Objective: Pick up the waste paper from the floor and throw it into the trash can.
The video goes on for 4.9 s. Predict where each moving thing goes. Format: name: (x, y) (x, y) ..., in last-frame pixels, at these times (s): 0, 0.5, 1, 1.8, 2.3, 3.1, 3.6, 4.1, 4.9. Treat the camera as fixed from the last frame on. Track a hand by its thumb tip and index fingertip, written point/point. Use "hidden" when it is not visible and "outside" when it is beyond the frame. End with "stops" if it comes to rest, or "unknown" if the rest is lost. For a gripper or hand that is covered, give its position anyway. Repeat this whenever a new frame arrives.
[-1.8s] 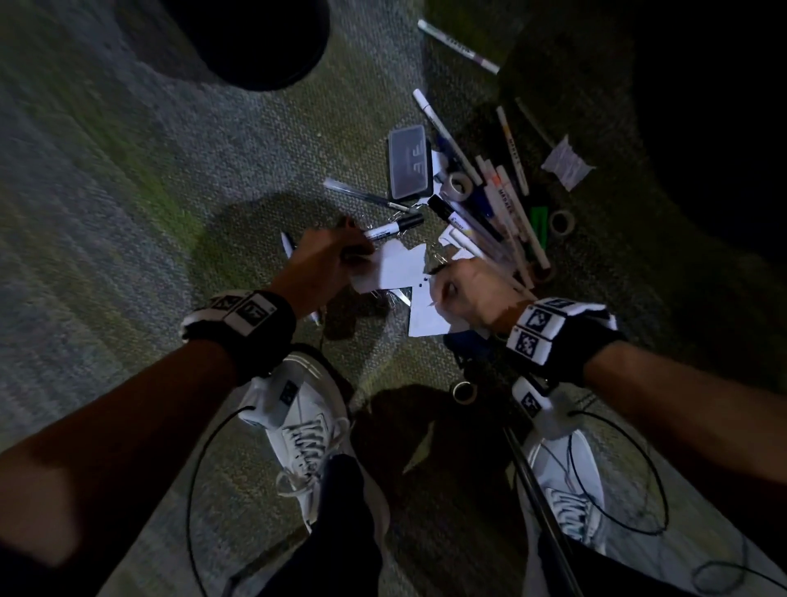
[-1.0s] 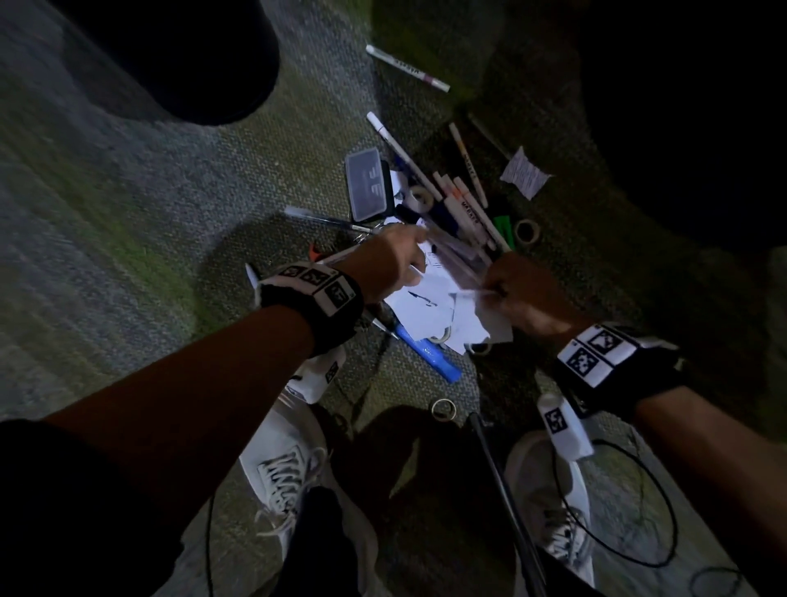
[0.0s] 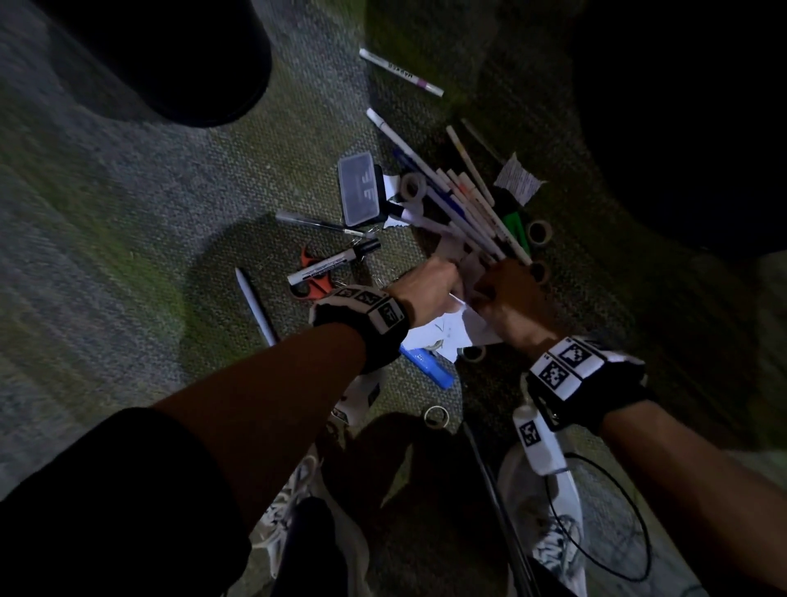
large torn white paper: (437, 330) (400, 275) (398, 276) (310, 83) outside hidden hidden hidden hidden
bunch of white paper scraps: (473, 295) (443, 271) (447, 266) (416, 128) outside hidden hidden hidden hidden
left hand: (455, 306)/(453, 306) (378, 286)/(382, 277) (379, 270)/(383, 243) (274, 78)/(261, 53) outside (403, 270)/(408, 269) (410, 261)/(411, 250) (430, 301)/(432, 275) (421, 344)/(435, 320)
right hand: (472, 304)/(482, 316) (450, 293)/(455, 267) (418, 297)/(469, 266) (388, 130)/(410, 129) outside (455, 259)/(466, 264) (444, 243)/(454, 244) (443, 250)/(445, 241) (442, 300)/(443, 277)

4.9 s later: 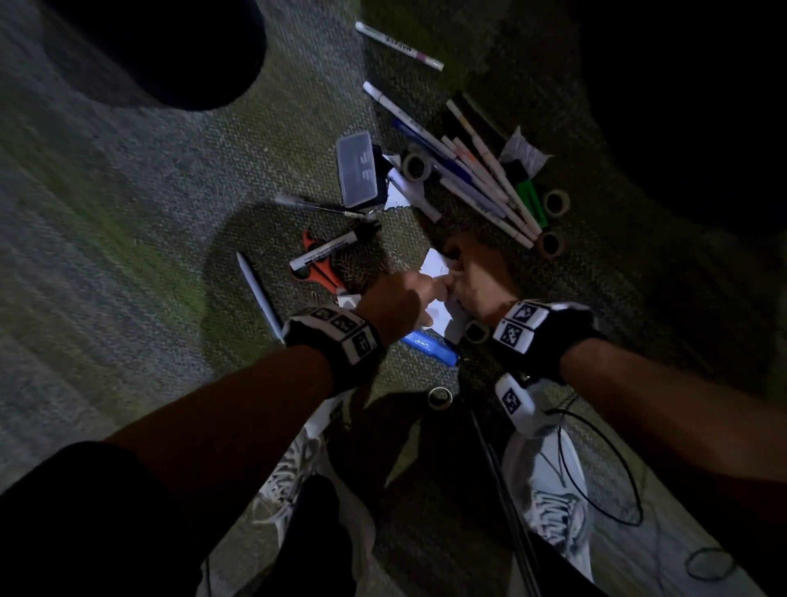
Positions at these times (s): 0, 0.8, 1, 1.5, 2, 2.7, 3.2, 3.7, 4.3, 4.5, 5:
white paper piece: (443, 320) (449, 324) (444, 319) (427, 273) (419, 268) outside outside hidden hidden hidden hidden
small white paper scraps: (435, 265) (491, 262) (508, 287) (496, 296) (446, 299) (363, 22) outside hidden hidden hidden hidden
small torn paper scrap: (396, 196) (396, 196) (396, 196) (396, 196) (396, 196) (396, 196) (396, 196) (396, 196) (396, 196) (396, 196) (423, 212)
left hand: (424, 326)/(437, 302) (438, 305)/(443, 299) (437, 296)/(438, 296) (416, 266)/(421, 258) (408, 260)/(407, 251) outside outside (338, 148)/(358, 162) (357, 174)/(349, 180) (395, 154)/(392, 149) (385, 158)/(388, 164)
right hand: (444, 282)/(445, 259) (484, 262)/(488, 259) (504, 292)/(513, 290) (486, 307)/(493, 292) (449, 303)/(441, 300) outside/(330, 4) outside (443, 97)/(450, 115) (433, 271)/(455, 270) (444, 226)/(460, 224) (419, 223)/(421, 219)

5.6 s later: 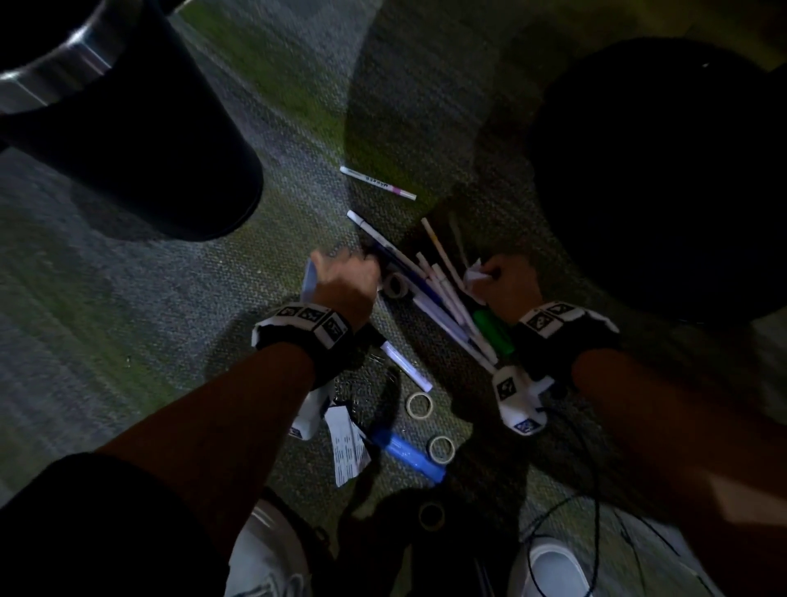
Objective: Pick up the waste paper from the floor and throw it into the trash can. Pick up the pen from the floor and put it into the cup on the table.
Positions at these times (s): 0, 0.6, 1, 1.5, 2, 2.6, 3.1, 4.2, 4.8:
small torn paper scrap: hidden (334, 246) outside hidden hidden hidden hidden hidden hidden
crumpled printed paper scrap: (476, 276) (516, 265) (182, 70) hidden hidden hidden hidden hidden hidden
printed paper strip: (346, 444) (346, 444) (346, 444) (346, 444) (346, 444) (346, 444) (373, 461) outside hidden
left hand: (365, 282)/(364, 278) (337, 243)/(344, 248) outside outside (340, 370)/(342, 386) (340, 432)/(334, 440) (358, 442)/(343, 421) outside (244, 411)/(234, 406)
right hand: (473, 278)/(477, 284) (511, 265)/(521, 258) (171, 79)/(186, 63) (182, 28)/(209, 58) (445, 357)/(462, 372) (398, 414)/(403, 420) (367, 429)/(360, 407) (45, 23)/(62, 51) (335, 356)/(336, 363)

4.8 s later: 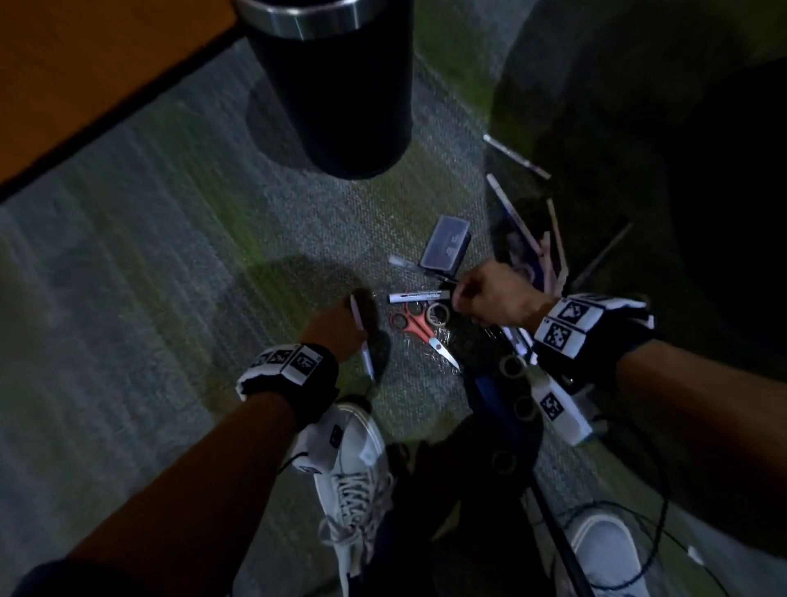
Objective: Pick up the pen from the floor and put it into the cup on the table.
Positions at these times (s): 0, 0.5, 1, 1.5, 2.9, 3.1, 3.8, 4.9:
light gray pen: (362, 336) (443, 267) (466, 285) (534, 311) outside hidden hidden hidden
white marker with black cap: (419, 297) (419, 297) (455, 295) hidden outside hidden hidden hidden
white marker with black cap: (507, 320) (507, 320) (507, 320) (519, 335) outside hidden hidden hidden
bunch of white pens: (546, 265) (546, 265) (567, 275) (577, 277) outside hidden hidden hidden
left hand: (363, 332)/(351, 327) (424, 287)/(422, 284) (442, 308)/(432, 303) (503, 316)/(507, 305) outside unknown
right hand: (461, 302)/(460, 309) (535, 320)/(534, 318) (518, 319)/(526, 323) (554, 285)/(560, 287) (744, 105)/(784, 98) unknown

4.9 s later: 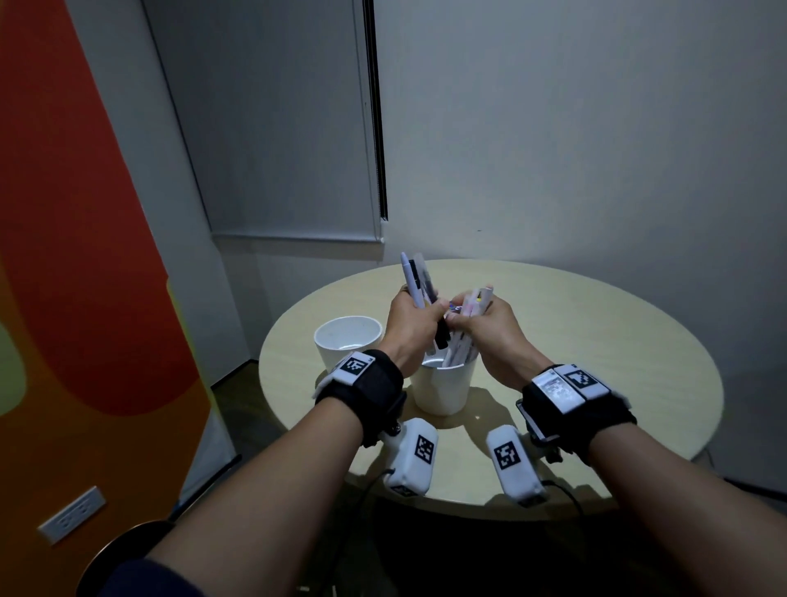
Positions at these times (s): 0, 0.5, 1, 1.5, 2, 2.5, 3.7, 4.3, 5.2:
white marker with black cap: (437, 314) (413, 338) stops
bunch of white pens: (467, 326) (458, 341) stops
left hand: (446, 303)/(437, 304) (422, 304)/(407, 284) (239, 345)/(245, 342) outside outside outside outside outside outside
right hand: (449, 322)/(451, 307) (446, 290)/(456, 280) (237, 356)/(241, 362) outside outside outside outside outside outside

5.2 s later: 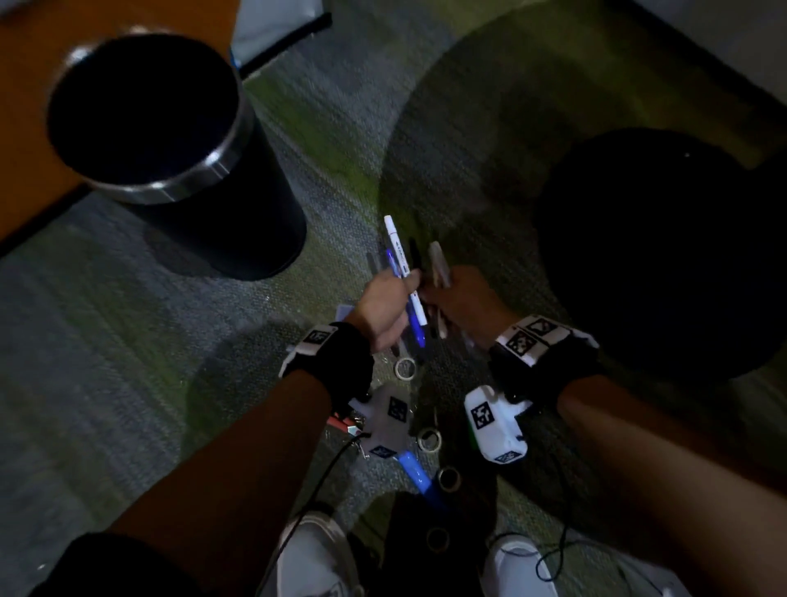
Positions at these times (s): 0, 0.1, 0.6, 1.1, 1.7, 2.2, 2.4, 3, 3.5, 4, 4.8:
long white pen: (405, 270) (394, 246) hidden hidden hidden hidden hidden hidden hidden hidden hidden
white pen with yellow band: (438, 289) (424, 277) hidden hidden hidden hidden hidden hidden hidden hidden hidden
blue pen: (407, 302) (394, 282) hidden hidden hidden hidden hidden hidden hidden hidden hidden
pale lavender pen: (443, 271) (424, 246) hidden hidden hidden hidden hidden hidden hidden hidden hidden
thin gray pen: (465, 336) (459, 318) hidden hidden hidden hidden hidden hidden hidden hidden hidden
black pen: (416, 259) (403, 231) hidden hidden hidden hidden hidden hidden hidden hidden hidden
blue highlighter: (419, 478) (419, 478) (419, 478) (419, 478) (419, 478) (419, 478) (419, 478) (419, 478) (430, 496) (356, 392) (311, 385)
green highlighter: (474, 427) (474, 427) (474, 427) (474, 427) (474, 427) (474, 427) (474, 427) (474, 427) (463, 410) hidden hidden
left hand: (418, 280)/(429, 282) (409, 256)/(425, 257) unknown
right hand: (419, 292)/(434, 301) (406, 271)/(415, 283) unknown

